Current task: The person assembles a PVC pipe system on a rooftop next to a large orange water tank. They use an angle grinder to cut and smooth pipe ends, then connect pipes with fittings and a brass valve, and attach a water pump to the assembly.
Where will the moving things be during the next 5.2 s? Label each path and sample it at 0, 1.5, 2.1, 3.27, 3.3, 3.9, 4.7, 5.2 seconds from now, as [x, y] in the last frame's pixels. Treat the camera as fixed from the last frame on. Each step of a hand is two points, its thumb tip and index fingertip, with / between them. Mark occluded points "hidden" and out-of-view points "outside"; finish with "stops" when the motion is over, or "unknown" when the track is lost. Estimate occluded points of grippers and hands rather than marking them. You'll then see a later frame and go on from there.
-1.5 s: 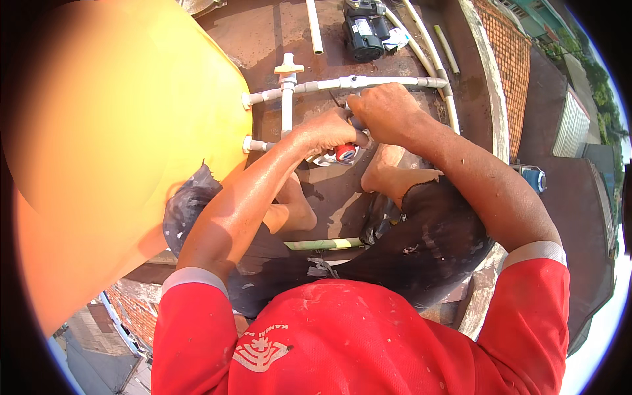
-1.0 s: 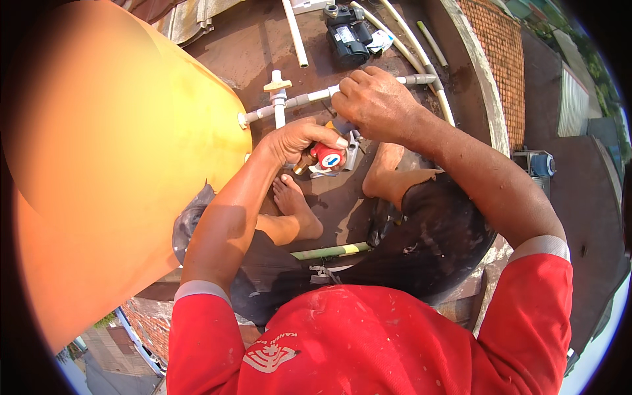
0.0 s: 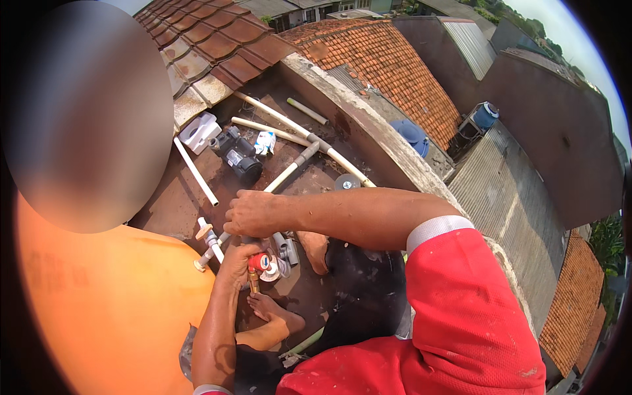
brass valve with red cap and grey adapter: [257, 264] [306, 169] [312, 176] [277, 159] [277, 160] [267, 168] [261, 163] [259, 156]
black water pump: [238, 156] [228, 147] [227, 147] [237, 156] [236, 156] [232, 156] [228, 148] [226, 145]
left hand: [265, 239]/[265, 234] [260, 145]/[242, 133] [253, 158]/[249, 151] [241, 184]/[230, 155] [239, 184]/[229, 155] [235, 178]/[226, 152] [234, 167]/[223, 146] [223, 149]/[217, 139]
right hand: [256, 229]/[243, 222] [294, 153]/[296, 162] [303, 160]/[304, 168] [259, 155]/[270, 156] [259, 156]/[270, 158] [252, 161]/[259, 165] [244, 156]/[251, 156] [242, 152]/[248, 151]

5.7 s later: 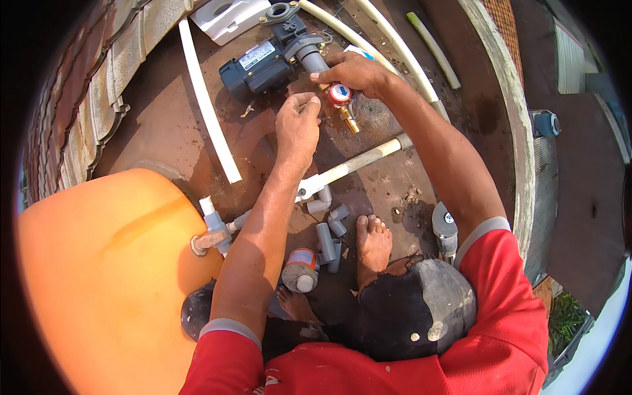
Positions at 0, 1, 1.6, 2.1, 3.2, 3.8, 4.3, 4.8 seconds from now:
brass valve with red cap and grey adapter: [337, 95] [340, 98] [382, 146] [245, 229] [363, 275] [401, 264] [397, 253] [394, 265]
black plastic bag of fittings: [407, 274] [407, 274] [407, 274] [407, 274] [425, 275] [430, 274] [422, 269] [422, 278]
left hand: [315, 96]/[315, 95] [334, 96]/[338, 88] [380, 125]/[385, 124] [232, 244]/[248, 196] [369, 276]/[374, 250] [405, 274]/[416, 242] [400, 262]/[411, 232] [396, 278]/[410, 242]
right hand: [309, 80]/[317, 77] [366, 91]/[368, 84] [419, 179]/[421, 171] [406, 306]/[420, 283] [473, 255]/[478, 244] [385, 293]/[384, 273] [407, 272]/[414, 264] [396, 294]/[397, 284]

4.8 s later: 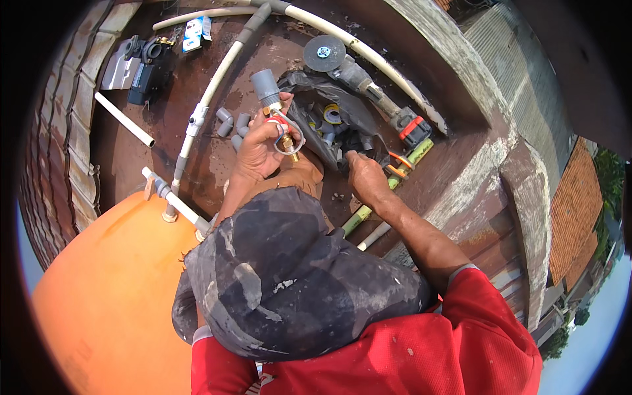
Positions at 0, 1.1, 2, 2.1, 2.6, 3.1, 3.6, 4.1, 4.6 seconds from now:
brass valve with red cap and grey adapter: [278, 120] [273, 105] [261, 122] [260, 124] [250, 136] [253, 129] [267, 110] [237, 122] [90, 174]
black plastic bag of fittings: [333, 120] [330, 107] [327, 114] [326, 113] [319, 114] [322, 110] [327, 110] [287, 122] [287, 122]
grey PVC elbow fitting: hidden hidden hidden hidden hidden hidden hidden [336, 127] [104, 76]
left hand: [278, 127]/[288, 95] [271, 115]/[283, 80] [260, 132]/[273, 92] [257, 134]/[271, 93] [250, 145]/[261, 104] [252, 141]/[264, 98] [264, 115]/[275, 81] [225, 112]/[234, 102] [70, 172]/[83, 153]
right hand: [354, 168]/[350, 158] [335, 105]/[334, 100] [328, 160]/[327, 159] [332, 157]/[332, 158] [306, 154]/[297, 143] [324, 134]/[325, 126] [338, 106]/[339, 95] [336, 134]/[339, 120] [136, 134]/[113, 52]

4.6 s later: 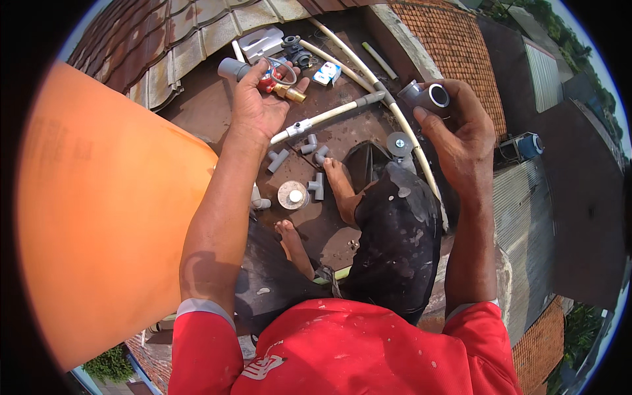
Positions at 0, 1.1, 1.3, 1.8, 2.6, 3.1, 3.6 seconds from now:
brass valve with red cap and grey adapter: [267, 80] [271, 107] [271, 106] [274, 105] [264, 103] [266, 101] [269, 105]
grey PVC elbow fitting: [424, 97] [326, 137] [329, 135] [325, 135] [312, 136] [311, 137] [317, 144]
left hand: [265, 62]/[273, 66] [261, 88]/[279, 89] [256, 89]/[275, 88] [255, 92]/[270, 84] [240, 89]/[260, 83] [244, 89]/[262, 82] [256, 88]/[276, 89]
right hand: [419, 114]/[426, 95] [321, 147]/[328, 125] [333, 131]/[334, 122] [339, 129]/[292, 165] [327, 190]/[302, 152] [321, 197]/[301, 141] [313, 158]/[320, 126]

